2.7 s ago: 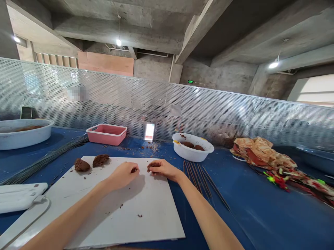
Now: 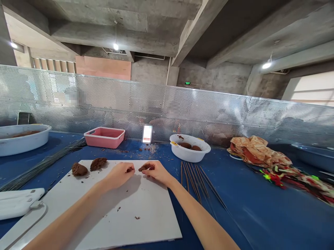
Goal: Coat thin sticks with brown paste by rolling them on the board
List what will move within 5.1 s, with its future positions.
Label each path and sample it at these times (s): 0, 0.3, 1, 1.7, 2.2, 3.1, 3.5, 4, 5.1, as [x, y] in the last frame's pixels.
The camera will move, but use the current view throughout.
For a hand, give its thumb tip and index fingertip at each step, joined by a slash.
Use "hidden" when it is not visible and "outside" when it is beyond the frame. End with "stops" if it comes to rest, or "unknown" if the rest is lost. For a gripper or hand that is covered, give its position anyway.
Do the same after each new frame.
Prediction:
small piece of brown paste: [143, 167] [144, 166] [144, 166] [141, 164] [141, 165] [141, 164] [140, 163] [139, 163] [145, 161]
left hand: [133, 171]/[130, 176] [129, 169]/[127, 173] [131, 170]/[129, 175] [134, 166]/[132, 172] [134, 166]/[132, 173] [135, 166]/[133, 171] [136, 164]/[136, 168] [137, 163]/[137, 167] [138, 162]/[138, 165]
right hand: [141, 172]/[139, 171] [142, 169]/[141, 168] [142, 171]/[140, 169] [139, 167]/[139, 165] [139, 167]/[138, 165] [140, 166]/[138, 165] [138, 164]/[139, 163] [139, 164]/[140, 163] [142, 161]/[142, 161]

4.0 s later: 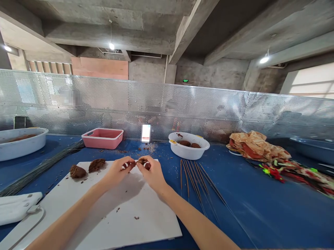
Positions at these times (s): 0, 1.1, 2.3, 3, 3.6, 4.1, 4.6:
small piece of brown paste: [137, 162] [143, 161] [142, 170] [136, 184] hidden hidden hidden
left hand: [135, 163]/[135, 167] [136, 162]/[136, 165] [132, 171]/[133, 174] [128, 182]/[131, 186] [150, 169]/[151, 169] [151, 183]/[154, 176] [152, 174]/[156, 170]
right hand: [137, 164]/[138, 162] [140, 161]/[140, 161] [141, 174]/[139, 173] [138, 187]/[135, 172] [150, 158]/[148, 153] [154, 152]/[154, 150] [154, 154]/[154, 152]

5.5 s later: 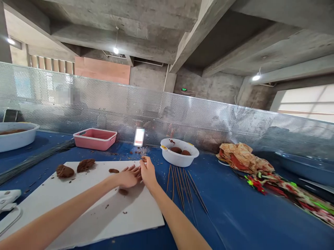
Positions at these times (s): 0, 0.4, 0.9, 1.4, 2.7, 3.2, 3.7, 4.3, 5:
thin stick: hidden hidden hidden hidden hidden hidden hidden [91, 205] [92, 195]
left hand: [138, 180]/[144, 179] [136, 191]/[142, 182] [139, 182]/[146, 178] [133, 195]/[140, 184] [139, 183]/[145, 178] [140, 187]/[145, 179] [141, 188]/[147, 183] [142, 207]/[147, 192] [141, 193]/[146, 183]

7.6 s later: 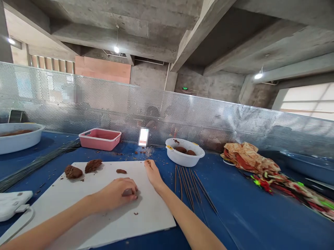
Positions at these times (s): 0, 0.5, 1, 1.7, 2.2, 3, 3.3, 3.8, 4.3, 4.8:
small piece of brown paste: [128, 192] [132, 184] [132, 175] [128, 176] [127, 176] stops
left hand: [136, 196]/[135, 198] [135, 184]/[135, 187] [132, 176]/[133, 177] [132, 178]/[133, 178] [132, 178]/[133, 178] [133, 178]/[132, 178] [133, 175]/[132, 180] stops
right hand: [145, 161]/[145, 162] [141, 164]/[139, 170] [136, 175]/[133, 178] [137, 175]/[137, 179] [137, 176]/[137, 179] [135, 173]/[139, 180] [135, 170]/[137, 178] [136, 174]/[136, 176] [134, 176]/[135, 178] [138, 168]/[137, 173]

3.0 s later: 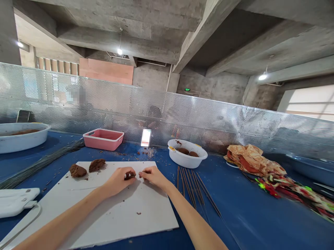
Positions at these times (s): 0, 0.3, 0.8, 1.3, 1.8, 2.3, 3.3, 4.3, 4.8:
left hand: [136, 178]/[135, 178] [136, 174]/[135, 180] [136, 175]/[134, 181] [135, 176]/[135, 181] [136, 176]/[134, 181] [136, 180]/[135, 184] [135, 177]/[133, 183] [134, 177]/[134, 183] [142, 175]/[144, 169]
right hand: [138, 173]/[141, 180] [138, 170]/[140, 178] [139, 174]/[139, 176] [137, 176]/[138, 178] [140, 168]/[140, 173] [137, 172]/[137, 172] [135, 175]/[134, 176] [134, 175]/[135, 179] [146, 159]/[142, 169]

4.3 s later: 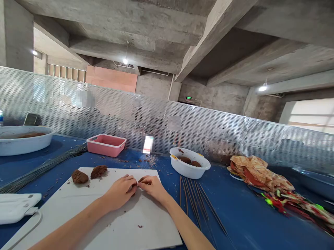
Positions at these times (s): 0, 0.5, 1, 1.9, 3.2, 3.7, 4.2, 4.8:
thin stick: hidden hidden hidden hidden hidden [85, 197] [82, 208] [80, 205]
left hand: [137, 186]/[136, 191] [144, 184]/[146, 177] [144, 198]/[149, 187] [144, 203]/[151, 189] [146, 197]/[151, 188] [147, 197]/[152, 188] [142, 222]/[152, 202] [144, 217]/[152, 198]
right hand: [137, 184]/[137, 188] [149, 167]/[144, 177] [147, 167]/[144, 178] [150, 166]/[145, 174] [151, 166]/[148, 171] stops

